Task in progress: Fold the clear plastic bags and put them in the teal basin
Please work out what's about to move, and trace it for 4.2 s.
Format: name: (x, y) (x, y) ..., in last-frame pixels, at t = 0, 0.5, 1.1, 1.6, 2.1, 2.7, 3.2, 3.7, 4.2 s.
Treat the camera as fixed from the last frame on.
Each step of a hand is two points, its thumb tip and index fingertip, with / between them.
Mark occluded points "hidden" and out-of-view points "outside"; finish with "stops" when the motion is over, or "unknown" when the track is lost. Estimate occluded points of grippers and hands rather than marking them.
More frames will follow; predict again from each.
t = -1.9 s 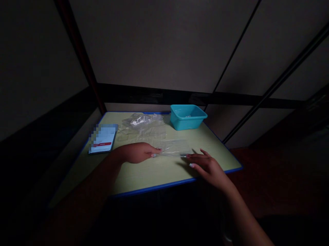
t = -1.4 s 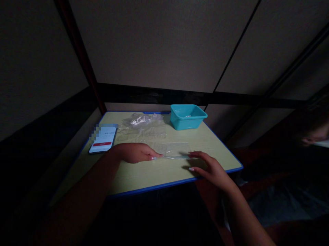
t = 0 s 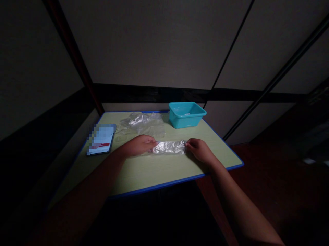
left hand: (158, 145)/(156, 149) (159, 143)/(154, 149) (162, 142)/(156, 148) (159, 142)/(154, 147) (158, 141)/(155, 147) (158, 141)/(157, 146) (157, 142)/(157, 145) (157, 142)/(158, 145) (158, 141)/(160, 142)
right hand: (185, 144)/(188, 150) (188, 143)/(188, 134) (188, 143)/(186, 137) (189, 142)/(187, 138) (189, 141)/(187, 137) (188, 140)/(187, 138) (185, 140)/(186, 137) (182, 139)/(184, 136) (184, 137)/(184, 138)

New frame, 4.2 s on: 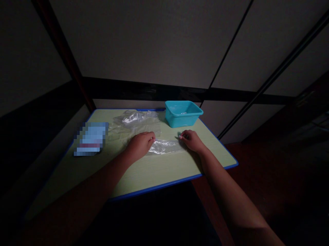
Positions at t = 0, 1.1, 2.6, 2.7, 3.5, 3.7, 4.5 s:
left hand: (153, 140)/(155, 142) (155, 140)/(156, 142) (152, 142)/(150, 145) stops

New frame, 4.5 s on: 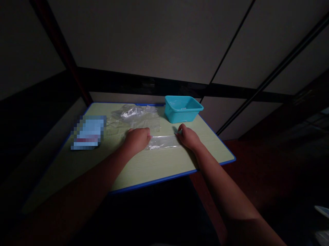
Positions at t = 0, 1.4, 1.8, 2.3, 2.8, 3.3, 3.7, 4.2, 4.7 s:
left hand: (150, 137)/(148, 138) (177, 151)/(169, 136) (171, 151)/(166, 137) (169, 152)/(162, 136) (170, 161)/(163, 133) (167, 162)/(162, 137) (164, 167)/(162, 138) (165, 170)/(162, 137) (166, 169)/(161, 136)
right hand: (177, 134)/(179, 131) (177, 134)/(178, 131) (176, 134)/(178, 131) (177, 133)/(178, 130) (174, 146)/(169, 138) (167, 155)/(165, 140) (160, 157)/(157, 143) (179, 155)/(178, 143) (182, 153)/(181, 141)

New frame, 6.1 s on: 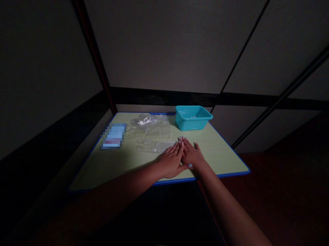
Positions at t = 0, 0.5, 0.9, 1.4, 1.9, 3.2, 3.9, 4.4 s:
left hand: (191, 165)/(184, 145) (189, 163)/(181, 146) (184, 161)/(178, 146) (172, 159)/(170, 146) (158, 157)/(157, 145) (187, 156)/(180, 143) (190, 147)/(180, 140) (175, 152)/(166, 142)

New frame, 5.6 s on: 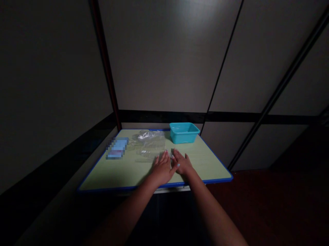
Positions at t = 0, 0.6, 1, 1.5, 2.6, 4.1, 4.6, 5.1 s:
left hand: (176, 164)/(169, 155) (180, 162)/(177, 153) (169, 164)/(164, 155) (154, 162)/(152, 154) (166, 156)/(169, 148) (161, 148)/(160, 147) (161, 148)/(162, 148) (159, 152)/(155, 144)

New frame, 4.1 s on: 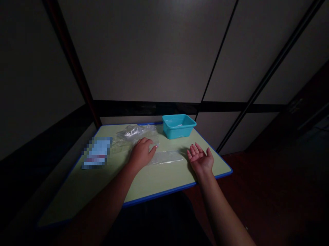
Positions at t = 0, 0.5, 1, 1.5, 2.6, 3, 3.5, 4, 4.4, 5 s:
left hand: (156, 147)/(154, 145) (156, 147)/(156, 147) (153, 151)/(147, 141) unknown
right hand: (208, 147)/(193, 143) (209, 147)/(191, 139) (166, 164)/(164, 148) (152, 172)/(154, 158) (172, 152)/(174, 148) (170, 155)/(171, 147) (172, 146)/(173, 147) (188, 124)/(186, 129) (178, 130)/(178, 135) (173, 156)/(174, 148)

